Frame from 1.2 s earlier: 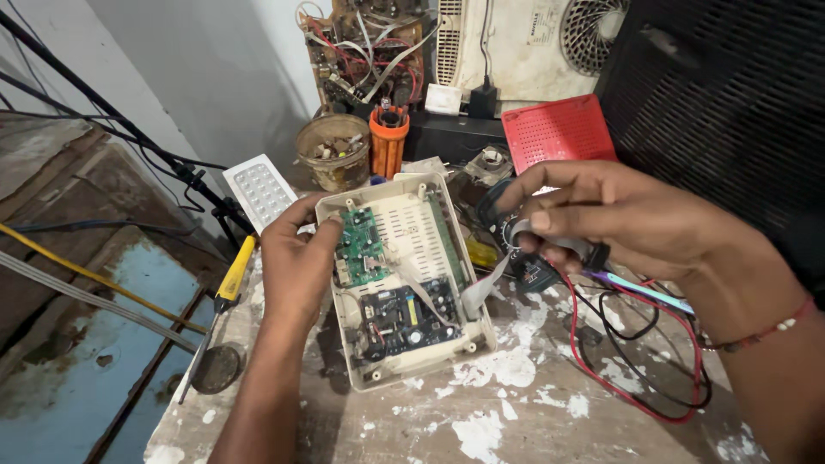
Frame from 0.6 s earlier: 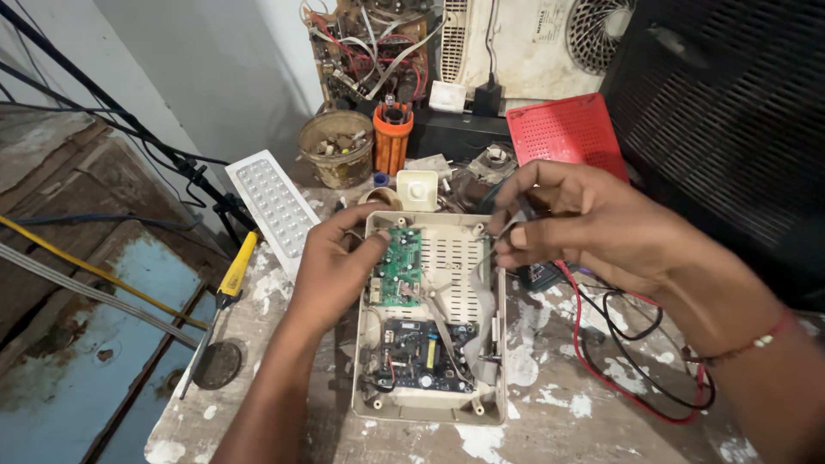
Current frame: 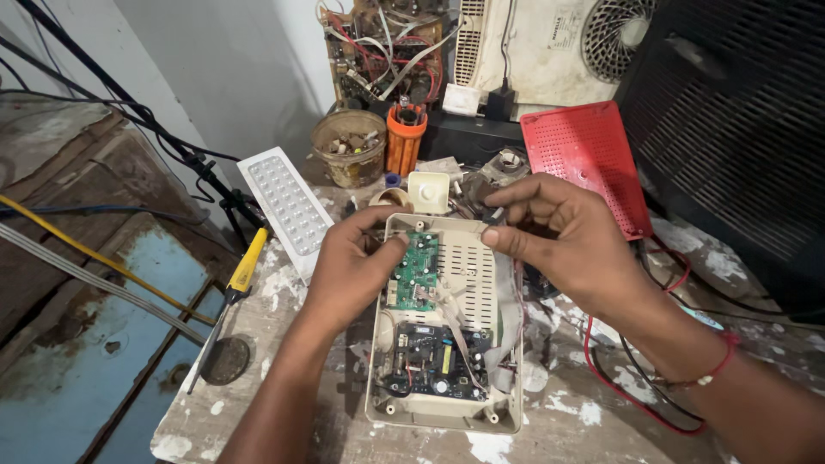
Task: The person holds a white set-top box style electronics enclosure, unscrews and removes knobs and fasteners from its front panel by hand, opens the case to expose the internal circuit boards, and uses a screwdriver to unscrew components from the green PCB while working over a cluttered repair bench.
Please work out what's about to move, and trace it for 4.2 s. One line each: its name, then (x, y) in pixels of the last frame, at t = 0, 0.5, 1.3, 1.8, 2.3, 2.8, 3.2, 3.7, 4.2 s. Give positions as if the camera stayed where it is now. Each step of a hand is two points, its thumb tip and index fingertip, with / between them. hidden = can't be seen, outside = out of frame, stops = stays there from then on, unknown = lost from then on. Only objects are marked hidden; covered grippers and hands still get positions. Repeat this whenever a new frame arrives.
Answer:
white electronics enclosure with circuit boards: (447, 322) (451, 324) (454, 326) (455, 327) (453, 327) (451, 330) (419, 354) (418, 362) (426, 363)
grey ribbon cable: (511, 299) (499, 288) (495, 293) (505, 317) (502, 320) (497, 331) (469, 333) (476, 387) (473, 358)
left hand: (405, 243)/(408, 218) (415, 253)/(409, 230) (411, 257)/(408, 222) (411, 258)/(411, 222) (414, 255)/(409, 222) (397, 263)/(400, 231) (398, 266)/(409, 241) (401, 275)/(412, 248) (399, 276)/(403, 251)
right hand: (487, 239)/(487, 208) (497, 221)/(470, 201) (476, 255)/(463, 237) (481, 281)/(457, 238) (481, 277)/(454, 252) (472, 275)/(446, 247) (454, 292)/(429, 270) (437, 316)/(436, 280) (441, 310)/(437, 271)

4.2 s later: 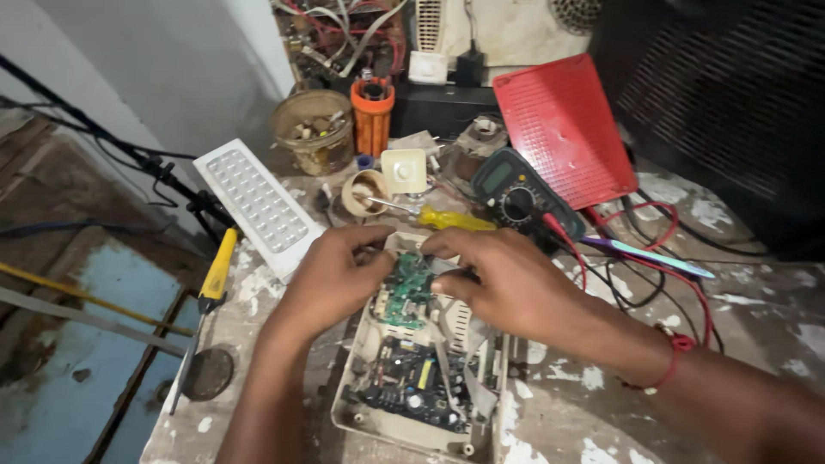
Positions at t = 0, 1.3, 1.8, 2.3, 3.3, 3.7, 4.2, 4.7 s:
left hand: (388, 259)/(389, 232) (384, 256)/(387, 242) (385, 255)/(385, 241) (384, 254)/(385, 242) (395, 273)/(394, 250) (393, 273)/(392, 259) (400, 276)/(396, 261) (400, 276)/(398, 261)
right hand: (436, 289)/(427, 249) (450, 287)/(435, 271) (445, 288)/(433, 272) (444, 287)/(427, 276) (445, 287)/(429, 278) (452, 286)/(433, 279) (451, 283)/(435, 278) (447, 276)/(430, 267)

